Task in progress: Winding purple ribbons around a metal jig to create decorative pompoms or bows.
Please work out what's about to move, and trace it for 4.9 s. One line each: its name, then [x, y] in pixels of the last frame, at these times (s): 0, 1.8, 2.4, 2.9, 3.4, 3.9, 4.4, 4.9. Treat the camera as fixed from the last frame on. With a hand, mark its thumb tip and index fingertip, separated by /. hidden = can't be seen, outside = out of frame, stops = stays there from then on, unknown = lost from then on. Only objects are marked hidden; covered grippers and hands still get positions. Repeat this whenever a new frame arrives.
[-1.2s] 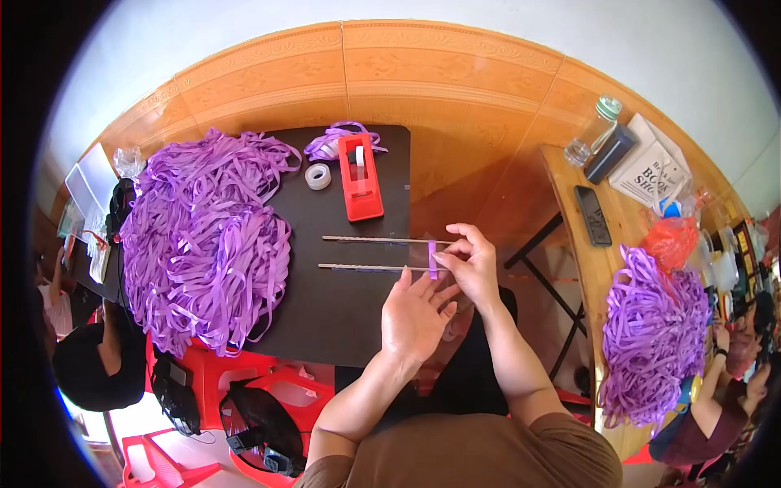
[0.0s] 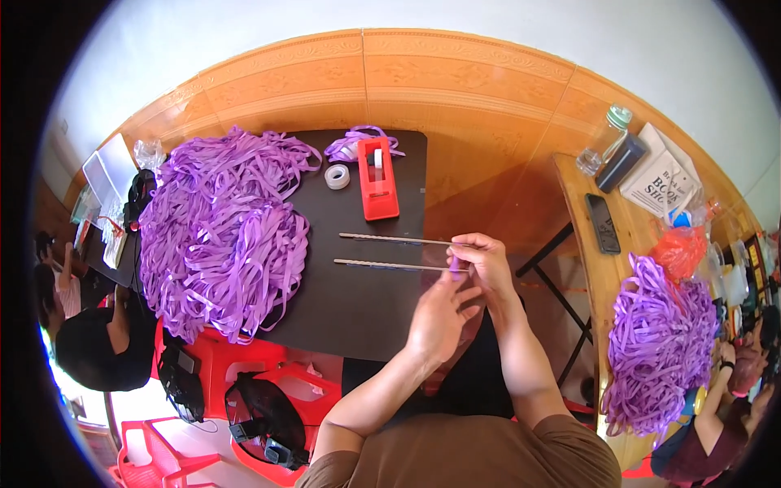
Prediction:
purple ribbon: hidden [380, 295] [352, 278] [375, 315] [408, 325] [429, 325] [496, 321] [465, 333]
bunch of purple ribbons: [251, 264] [251, 264] [230, 237] [228, 225] [256, 243] stops
left hand: [445, 275]/[466, 270] [431, 345]/[429, 339] [202, 225]/[206, 214] [165, 186]/[166, 190] [258, 197]/[250, 181] [332, 220]/[330, 200] [471, 331]/[472, 334] [464, 342]/[471, 330]
right hand: [456, 247]/[455, 239] [420, 323]/[410, 312] [426, 311]/[425, 306] [469, 336]/[472, 336] [492, 318]/[487, 313] [504, 321]/[500, 315] [544, 297]/[543, 278] [481, 337]/[481, 323]

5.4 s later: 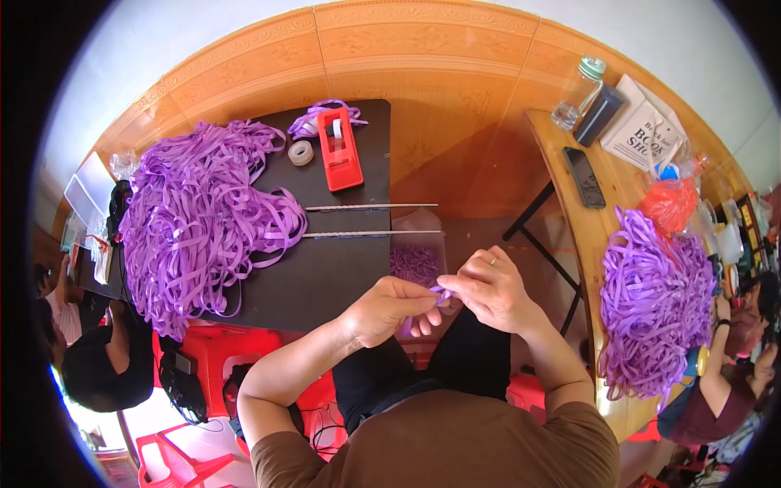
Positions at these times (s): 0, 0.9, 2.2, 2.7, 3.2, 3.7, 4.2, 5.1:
purple ribbon: [441, 295] [441, 309] [461, 290] [429, 217] [414, 224] [418, 257] [413, 268] [421, 271]
left hand: [431, 301]/[444, 305] [435, 312]/[441, 320] [460, 302]/[466, 298] [424, 245]/[434, 243] [411, 241]/[422, 239] [422, 303]/[431, 301] [418, 315]/[417, 307] [430, 328]/[430, 324]
right hand: [460, 291]/[447, 283] [454, 312]/[447, 304] [471, 259]/[465, 251] [432, 194]/[424, 188] [408, 221]/[397, 216] [416, 313]/[410, 310] [416, 338]/[410, 340] [428, 345]/[425, 342]

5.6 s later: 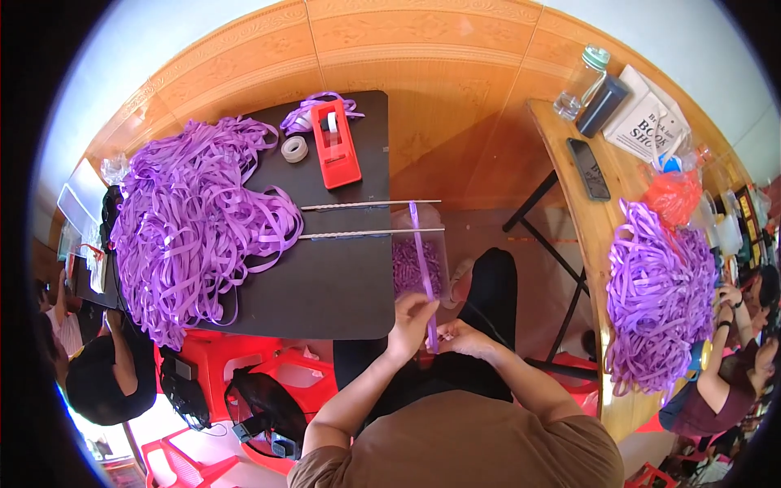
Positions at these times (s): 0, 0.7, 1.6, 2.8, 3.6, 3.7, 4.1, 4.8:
purple ribbon: [423, 268] [418, 260] [413, 234] [409, 193] [412, 225] [414, 227] [413, 247] [414, 253]
left hand: [435, 305]/[431, 302] [423, 265]/[425, 256] [418, 278]/[428, 277] [444, 317]/[451, 307] [415, 240]/[419, 233] [417, 251]/[423, 246] [416, 294]/[425, 291] [417, 312]/[422, 315]
right hand: [432, 350]/[428, 347] [429, 365]/[417, 354] [427, 261]/[413, 250] [405, 174]/[406, 178] [414, 252]/[406, 247] [418, 260]/[410, 258] [438, 272]/[435, 270] [416, 286]/[417, 285]

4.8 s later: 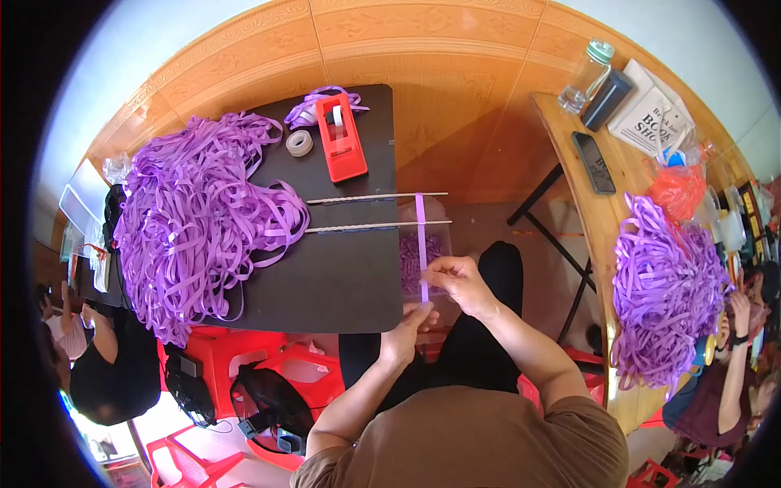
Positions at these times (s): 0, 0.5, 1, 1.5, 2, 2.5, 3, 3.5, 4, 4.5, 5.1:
purple ribbon: [422, 246] [422, 247] [425, 248] [423, 194] [425, 215] [417, 217] [405, 215] [416, 212] [417, 215] stops
left hand: [425, 305]/[430, 308] [425, 313]/[430, 318] [433, 322]/[437, 318] [443, 286]/[437, 267] [422, 228]/[407, 210] [421, 226]/[422, 216] [421, 225]/[426, 216] [421, 228]/[428, 217] [407, 232]/[426, 227] [389, 223]/[431, 223] [388, 217]/[426, 226]
right hand: [425, 279]/[426, 278] [438, 301]/[428, 293] [436, 301]/[430, 294] [421, 164]/[428, 166] [417, 202]/[414, 207] [430, 232]/[422, 230] [529, 331]/[514, 333] [432, 243]/[428, 234] [424, 238]/[418, 244] [439, 238]/[433, 243] [363, 145]/[363, 149]

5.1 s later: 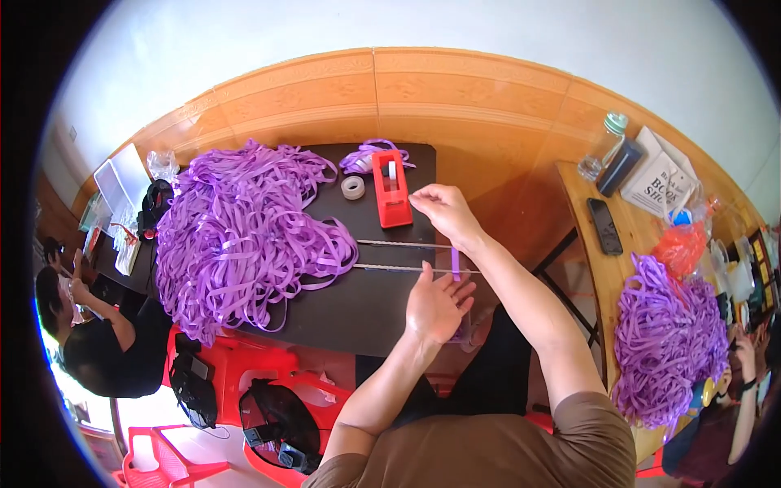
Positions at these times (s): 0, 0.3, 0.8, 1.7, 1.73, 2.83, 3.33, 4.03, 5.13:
right hand: [413, 198]/[411, 202] [396, 193]/[400, 203] [393, 182]/[397, 185] [403, 223]/[407, 230] [404, 223]/[408, 231] [460, 261]/[466, 268] [453, 266]/[473, 268] [456, 263]/[470, 267] [468, 269]/[462, 272]

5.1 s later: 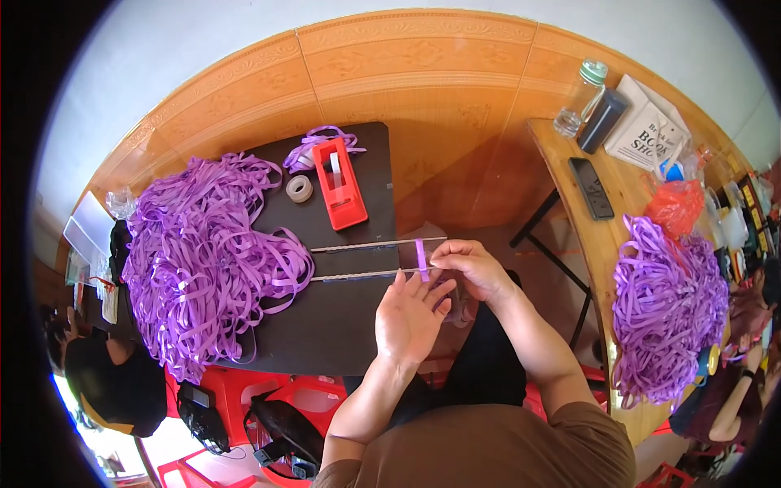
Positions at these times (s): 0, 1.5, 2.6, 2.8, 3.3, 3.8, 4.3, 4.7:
right hand: [438, 261]/[432, 264] [410, 260]/[406, 258] [413, 251]/[411, 242] [409, 260]/[416, 241] [417, 242]/[419, 241] [414, 254]/[433, 248] [420, 250]/[435, 251] [426, 248]/[434, 248]

